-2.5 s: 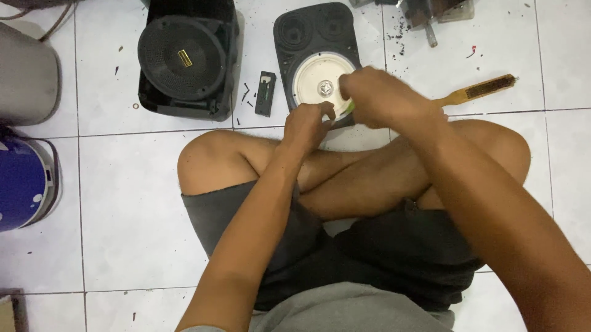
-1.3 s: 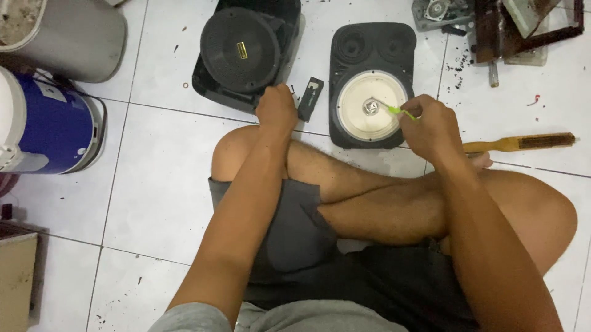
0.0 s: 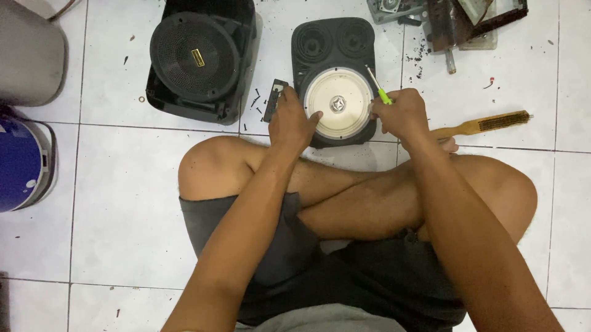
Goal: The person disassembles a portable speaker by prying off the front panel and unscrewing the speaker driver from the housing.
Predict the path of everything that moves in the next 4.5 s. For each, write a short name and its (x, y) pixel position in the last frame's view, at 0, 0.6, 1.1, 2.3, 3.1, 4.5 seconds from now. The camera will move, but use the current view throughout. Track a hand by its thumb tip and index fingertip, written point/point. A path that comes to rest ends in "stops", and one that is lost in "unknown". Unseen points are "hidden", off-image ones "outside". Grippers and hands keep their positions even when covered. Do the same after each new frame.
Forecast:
green-handled screwdriver: (382, 94) (381, 95) (384, 99) (383, 101) (382, 101) (371, 89)
round cream speaker driver: (338, 103) (339, 105) (343, 106) (343, 106) (342, 105) (185, 46)
left hand: (316, 113)/(292, 95) (313, 109)/(292, 105) (310, 92)/(311, 105) (310, 99)/(313, 105) (308, 98)/(288, 80) (196, 66)/(187, 74)
right hand: (376, 105)/(376, 104) (374, 108)/(383, 104) (379, 111)/(388, 103) (373, 115)/(387, 103) (368, 114)/(387, 105) (361, 93)/(365, 99)

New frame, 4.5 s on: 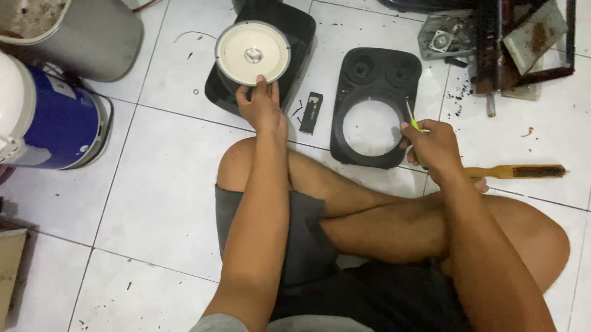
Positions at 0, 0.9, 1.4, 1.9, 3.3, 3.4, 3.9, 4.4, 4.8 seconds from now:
green-handled screwdriver: (415, 124) (380, 153) (380, 151) (387, 158) (384, 144) (380, 143) stops
small black rectangular module: (311, 113) (311, 113) (311, 113) (322, 106) (297, 46) stops
left hand: (258, 74)/(247, 79) (277, 91)/(262, 75) (275, 98)/(279, 102) (318, 125)/(309, 125) (292, 72)/(283, 65) (294, 86)/(289, 87) (277, 85)/(282, 88) (266, 80)/(275, 79) (270, 76)/(280, 77)
right hand: (405, 126)/(407, 132) (374, 169)/(378, 157) (377, 163)/(378, 142) (388, 170)/(392, 157) (391, 155)/(388, 142) (386, 154)/(386, 138) (340, 124)/(336, 119) (318, 100)/(316, 100) (301, 119)/(299, 108)

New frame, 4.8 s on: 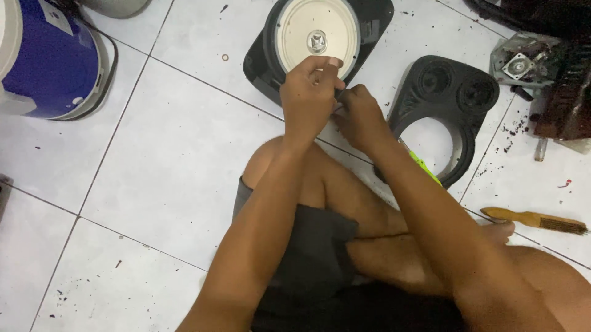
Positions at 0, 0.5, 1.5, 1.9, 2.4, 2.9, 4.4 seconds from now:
left hand: (333, 64)/(341, 67) (325, 72)/(332, 72) (305, 74)/(306, 70) (307, 76)/(312, 73) (296, 76)/(307, 72) (298, 76)/(309, 72) (301, 75)/(307, 70)
right hand: (337, 117)/(339, 103) (348, 120)/(347, 112) (350, 95)/(348, 89) (357, 117)/(353, 116) (352, 141)/(349, 140) (344, 138)/(336, 133) (329, 131)/(334, 126)

